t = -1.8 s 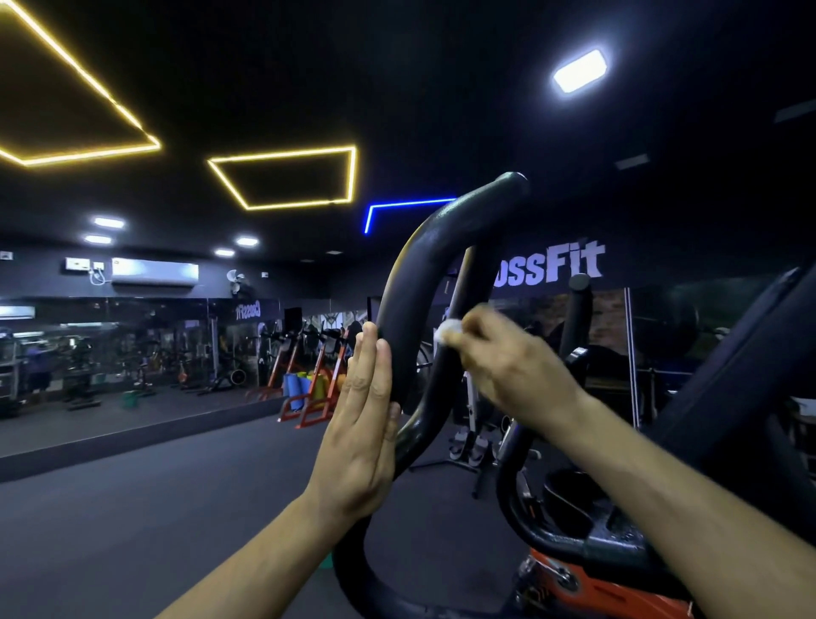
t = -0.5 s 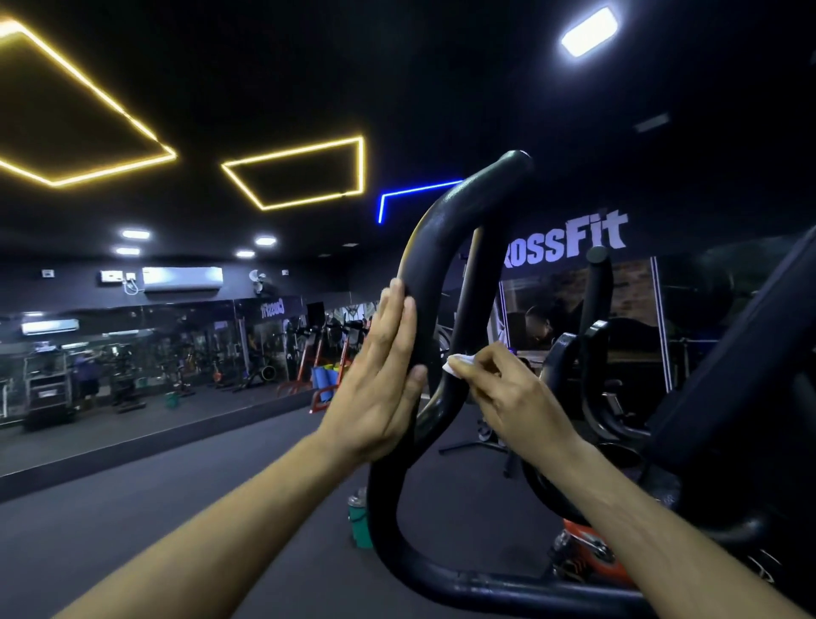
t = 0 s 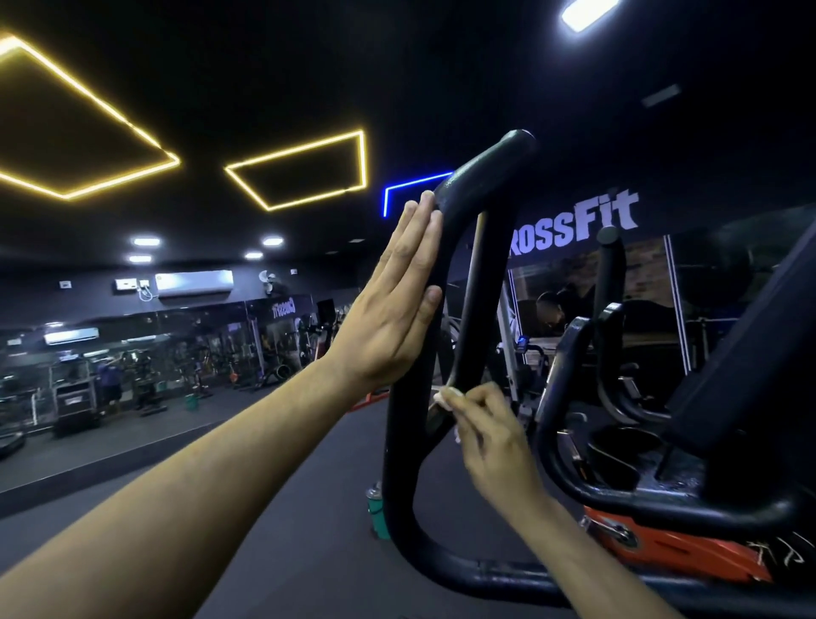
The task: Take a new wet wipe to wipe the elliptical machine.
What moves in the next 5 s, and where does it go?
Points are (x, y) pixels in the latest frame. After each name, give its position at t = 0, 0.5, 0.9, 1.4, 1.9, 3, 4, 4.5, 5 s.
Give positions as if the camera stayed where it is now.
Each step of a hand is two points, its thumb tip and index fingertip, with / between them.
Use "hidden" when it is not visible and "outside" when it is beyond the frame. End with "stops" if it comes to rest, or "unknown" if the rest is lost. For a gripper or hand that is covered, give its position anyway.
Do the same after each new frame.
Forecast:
white wet wipe: (445, 398) (438, 436) (462, 426) (435, 205) (437, 189) (426, 334) (387, 409) (404, 417) (401, 431)
left hand: (430, 280)/(426, 217) (425, 288)/(421, 227) (426, 340)/(413, 280) (416, 424)/(390, 370) (408, 445)/(378, 394) (442, 213)/(469, 168) (453, 226)/(470, 184) (436, 353)/(463, 305) (435, 347)/(459, 296)
right hand: (455, 408)/(444, 384) (446, 435)/(433, 416) (477, 410)/(466, 377) (462, 213)/(439, 190) (461, 204)/(442, 186) (461, 334)/(440, 307) (409, 418)/(392, 399) (432, 424)/(407, 410) (430, 440)/(409, 421)

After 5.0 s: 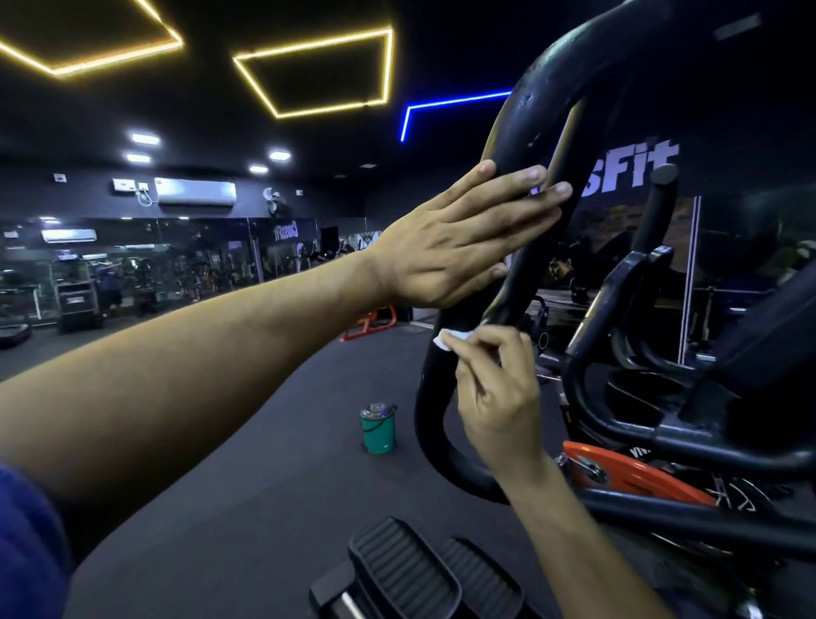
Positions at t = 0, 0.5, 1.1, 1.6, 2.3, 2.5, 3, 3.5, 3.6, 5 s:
white wet wipe: (449, 340) (425, 415) (418, 545) (356, 530) (372, 439) (428, 427) (492, 386) (552, 329) (564, 334) (616, 293)
left hand: (508, 250)/(543, 195) (498, 258)/(531, 200) (366, 459)/(381, 425) (330, 503)/(342, 483) (354, 443)/(365, 432) (409, 423)/(422, 412) (519, 368)/(542, 356) (626, 277)/(640, 246) (637, 277)/(651, 246) (642, 283)/(656, 252)
right hand: (478, 351)/(459, 330) (431, 435)/(419, 411) (420, 546)/(403, 525) (361, 533)/(356, 516) (378, 443)/(378, 429) (433, 432)/(432, 417) (493, 397)/(493, 377) (552, 340)/(549, 325) (563, 347)/(558, 333) (596, 317)/(608, 325)

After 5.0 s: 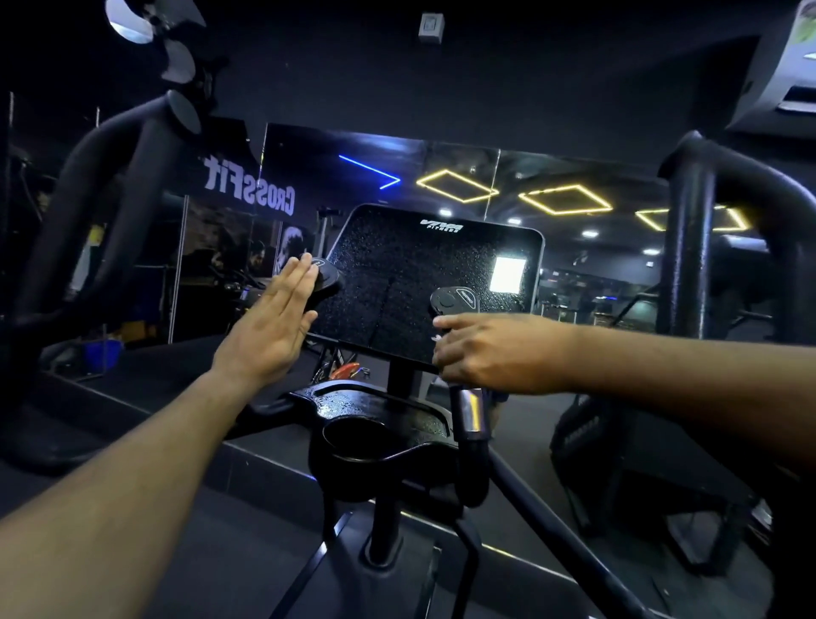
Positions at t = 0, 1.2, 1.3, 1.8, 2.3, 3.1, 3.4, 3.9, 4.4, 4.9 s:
white wet wipe: (439, 338) (469, 297) (478, 317) (492, 426) (470, 289) (501, 442) (485, 376) (465, 299) (456, 291) (436, 294)
right hand: (460, 377)/(453, 381) (489, 306)/(470, 293) (489, 336)/(479, 319) (489, 432)/(481, 425) (488, 292)/(468, 298) (512, 409)/(472, 420) (503, 304)/(455, 318) (475, 323)/(469, 294) (416, 348)/(449, 285) (433, 344)/(442, 290)

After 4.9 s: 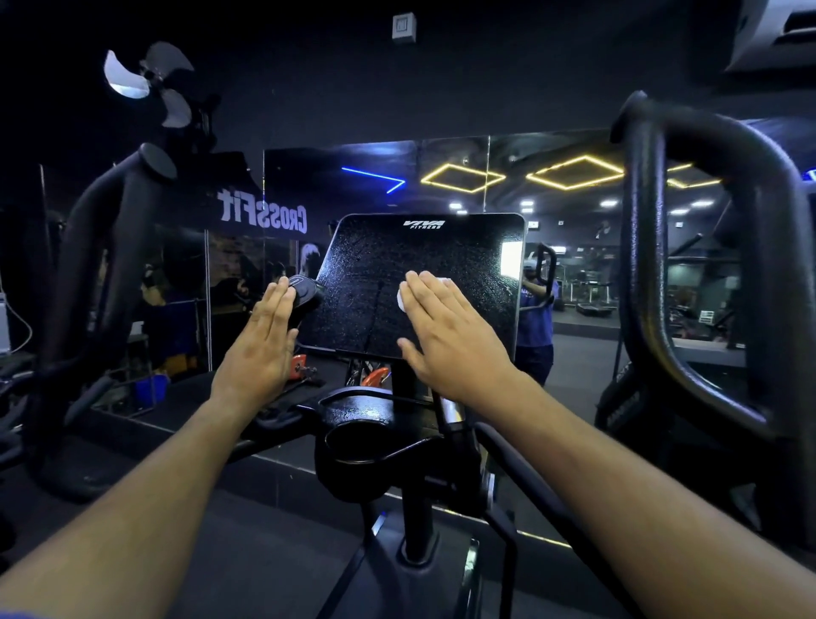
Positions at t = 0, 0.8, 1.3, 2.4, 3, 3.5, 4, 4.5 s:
white wet wipe: (408, 295) (436, 345) (510, 456) hidden hidden hidden hidden hidden
left hand: (292, 329)/(285, 290) (291, 330)/(287, 291) (305, 353)/(292, 306) unknown
right hand: (412, 343)/(415, 290) (449, 397)/(433, 345) (526, 472)/(503, 450) unknown

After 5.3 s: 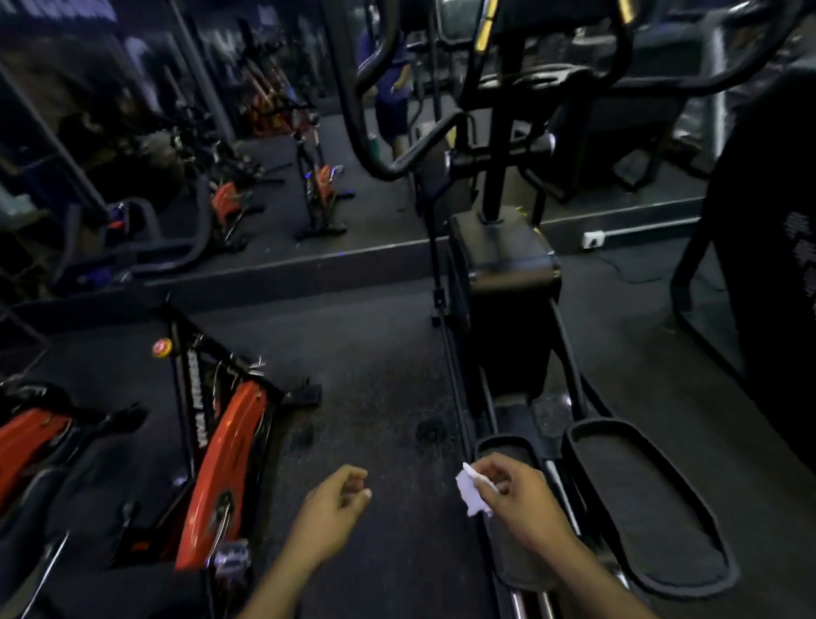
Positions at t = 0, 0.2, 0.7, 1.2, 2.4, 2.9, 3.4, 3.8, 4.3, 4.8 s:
white wet wipe: (474, 490) (456, 383) (409, 208) (397, 2) outside outside outside outside outside outside
left hand: (366, 496)/(368, 483) (359, 364)/(361, 353) (335, 177)/(338, 164) outside outside outside outside (338, 10)/outside (340, 23)/outside (340, 33)/outside
right hand: (470, 473)/(472, 488) (460, 373)/(451, 376) (416, 207)/(404, 192) (405, 5)/outside outside outside outside outside outside outside

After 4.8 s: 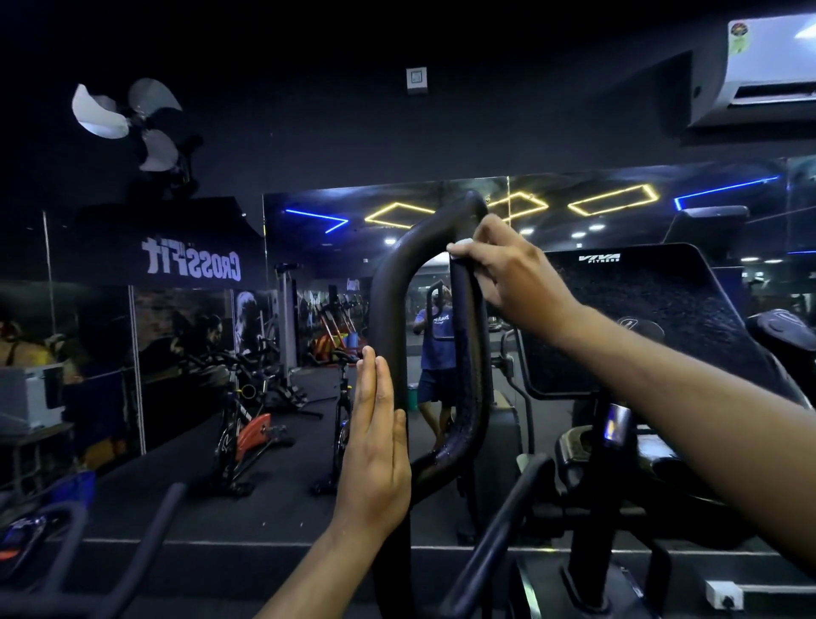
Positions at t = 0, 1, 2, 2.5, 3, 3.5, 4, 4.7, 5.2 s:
white wet wipe: (456, 250) (370, 326) (376, 343) (424, 363) (366, 384) (368, 361) (373, 386) (368, 491) (362, 493)
left hand: (395, 408)/(379, 356) (391, 456)/(378, 402) (389, 470)/(377, 414) (380, 286)/(391, 248) (407, 270)/(427, 230) (400, 273)/(419, 235) (399, 281)/(413, 240) (396, 346)/(396, 299) (391, 366)/(388, 319)
right hand: (471, 270)/(456, 251) (392, 325)/(378, 315) (407, 342)/(376, 325) (437, 361)/(422, 347) (377, 397)/(370, 381) (372, 366)/(373, 352) (385, 386)/(381, 377) (375, 513)/(371, 494) (381, 490)/(374, 479)

